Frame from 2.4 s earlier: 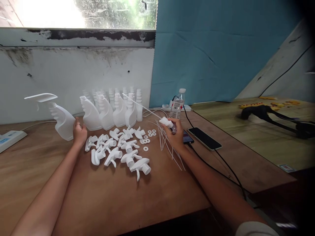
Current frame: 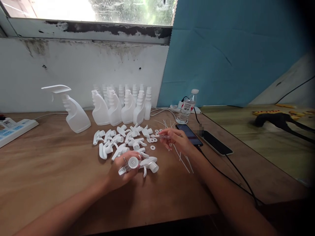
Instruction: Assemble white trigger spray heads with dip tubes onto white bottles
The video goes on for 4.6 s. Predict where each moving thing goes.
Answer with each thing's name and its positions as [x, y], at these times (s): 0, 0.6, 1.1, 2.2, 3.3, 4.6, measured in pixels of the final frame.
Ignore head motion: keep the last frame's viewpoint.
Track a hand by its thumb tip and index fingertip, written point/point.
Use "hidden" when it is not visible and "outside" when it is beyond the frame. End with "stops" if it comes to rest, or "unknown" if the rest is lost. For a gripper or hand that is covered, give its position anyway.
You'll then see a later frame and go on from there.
white trigger spray head: [130, 165] [129, 158] [132, 160] [137, 172] [139, 173] [135, 164]
small clear-handled screwdriver: [162, 137] [156, 159] [157, 169] [153, 160] [156, 161] [185, 131]
left hand: [139, 167]/[141, 162] [136, 158]/[137, 154] [136, 163]/[139, 156] [139, 174]/[144, 166] [141, 175]/[146, 165] [142, 167]/[144, 155]
right hand: [169, 131]/[160, 135] [149, 160]/[149, 162] [149, 167]/[156, 174] [156, 150]/[165, 152] [153, 156]/[162, 159] [186, 124]/[184, 132]

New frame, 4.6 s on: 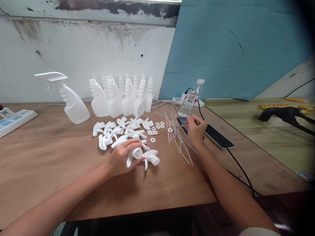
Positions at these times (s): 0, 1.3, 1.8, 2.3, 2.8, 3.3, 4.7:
white plastic spray bottle: [75, 107] [75, 107] [75, 107] [56, 90] [107, 77] [132, 101] [82, 102]
white trigger spray head: [54, 77] [54, 77] [54, 77] [51, 60] [159, 129] [168, 142] [173, 123]
small clear-handled screwdriver: [187, 123] [186, 121] [182, 123] [179, 121] [172, 125] hidden [185, 120]
left hand: [142, 158]/[144, 146] [75, 87]/[67, 77] [62, 98]/[31, 91] [70, 102]/[53, 98] [110, 101]/[115, 99] [132, 119]/[146, 115] [91, 114]/[85, 115]
right hand: [188, 116]/[187, 124] [182, 118]/[181, 125] [177, 117]/[176, 124] [191, 111]/[175, 116] [184, 116]/[165, 120] [163, 137]/[162, 136] [178, 117]/[177, 115]

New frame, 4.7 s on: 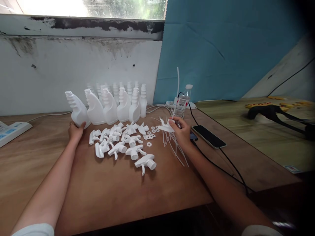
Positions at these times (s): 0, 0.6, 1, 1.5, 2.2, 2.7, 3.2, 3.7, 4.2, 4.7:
white trigger spray head: [167, 127] [152, 134] [135, 156] [144, 152] [126, 171] [112, 171] [119, 154] [113, 152] [119, 160] [122, 160]
thin white dip tube: [178, 92] [180, 102] [166, 131] [180, 120] [175, 147] [209, 107] hidden hidden hidden hidden
small clear-handled screwdriver: [178, 124] hidden hidden hidden [150, 164] [157, 150] [162, 139] [167, 130] [153, 157] [153, 166]
left hand: [87, 123]/[81, 124] [102, 135]/[96, 135] [133, 163]/[132, 159] [128, 160]/[129, 165] [132, 168]/[132, 167] [112, 167]/[116, 165] [118, 149]/[123, 151] [112, 147]/[116, 151] [118, 153]/[122, 157] [124, 155]/[126, 163]
right hand: [170, 121]/[170, 119] [158, 131]/[160, 130] [144, 159]/[146, 151] [154, 140]/[151, 147] [137, 172]/[139, 172] [180, 116]/[187, 123] [173, 128]/[181, 133] [159, 132]/[161, 126] [150, 161]/[144, 155] [149, 168]/[142, 168]

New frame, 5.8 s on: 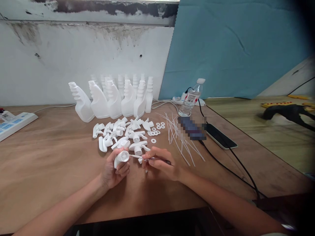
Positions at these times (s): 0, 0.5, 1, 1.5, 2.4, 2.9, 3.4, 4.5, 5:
white trigger spray head: [121, 159] [124, 160] [124, 158] [103, 139] [86, 134] stops
small clear-handled screwdriver: [154, 159] [147, 154] [147, 147] [174, 131] [198, 128] hidden hidden hidden hidden
small white ring gasket: hidden hidden [129, 148] [158, 133] hidden hidden hidden hidden hidden
left hand: [124, 149]/[125, 156] [126, 150]/[129, 156] [126, 147]/[127, 156] [99, 134]/[105, 137] [81, 137]/[86, 129] [75, 138]/[81, 131] [78, 130]/[80, 128] unknown
right hand: [150, 162]/[146, 162] [153, 151]/[151, 152] [154, 146]/[149, 146] [170, 130]/[169, 132] [185, 120]/[183, 129] [176, 126]/[174, 128] [203, 137]/[198, 134] [211, 140]/[207, 140] [179, 130]/[177, 132]

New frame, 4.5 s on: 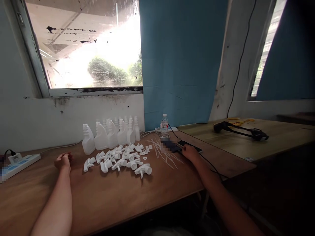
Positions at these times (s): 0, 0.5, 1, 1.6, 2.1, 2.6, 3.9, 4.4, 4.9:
white trigger spray head: [144, 170] [144, 170] [144, 169] [136, 165] [134, 164] [134, 166] [135, 164] stops
small white ring gasket: hidden hidden hidden [137, 150] [132, 162] [132, 163] hidden hidden hidden
right hand: [185, 150]/[183, 151] [161, 145]/[160, 147] unknown

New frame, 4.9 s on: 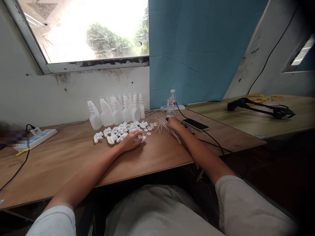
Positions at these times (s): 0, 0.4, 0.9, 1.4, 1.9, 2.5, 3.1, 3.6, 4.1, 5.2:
white plastic spray bottle: [94, 117] [94, 117] [94, 117] [94, 117] [94, 117] [94, 117] [95, 117] [90, 118] [103, 114] [131, 124]
white trigger spray head: [141, 138] [141, 138] [140, 137] [141, 136] [139, 137] [139, 137] [138, 139] [142, 130] [158, 116] [154, 117]
thin white dip tube: hidden [162, 109] [153, 110] [145, 111] [140, 111] [139, 112] [130, 116] [133, 106] [138, 113] hidden
left hand: [142, 139]/[143, 137] [142, 140]/[143, 136] [142, 139]/[141, 132] [142, 140]/[141, 132] [142, 140]/[142, 134] [143, 139]/[142, 135] [96, 125]/[96, 124] [93, 126]/[89, 125] [95, 126]/[96, 127] [120, 130]/[123, 131]
right hand: [166, 125]/[167, 123] [162, 117]/[163, 118] [144, 124]/[145, 125] [142, 127]/[143, 128] [139, 130]/[143, 132] [139, 133]/[144, 135] [137, 137]/[140, 137] [139, 132]/[141, 127] [156, 118]/[154, 115] [156, 118]/[150, 113]

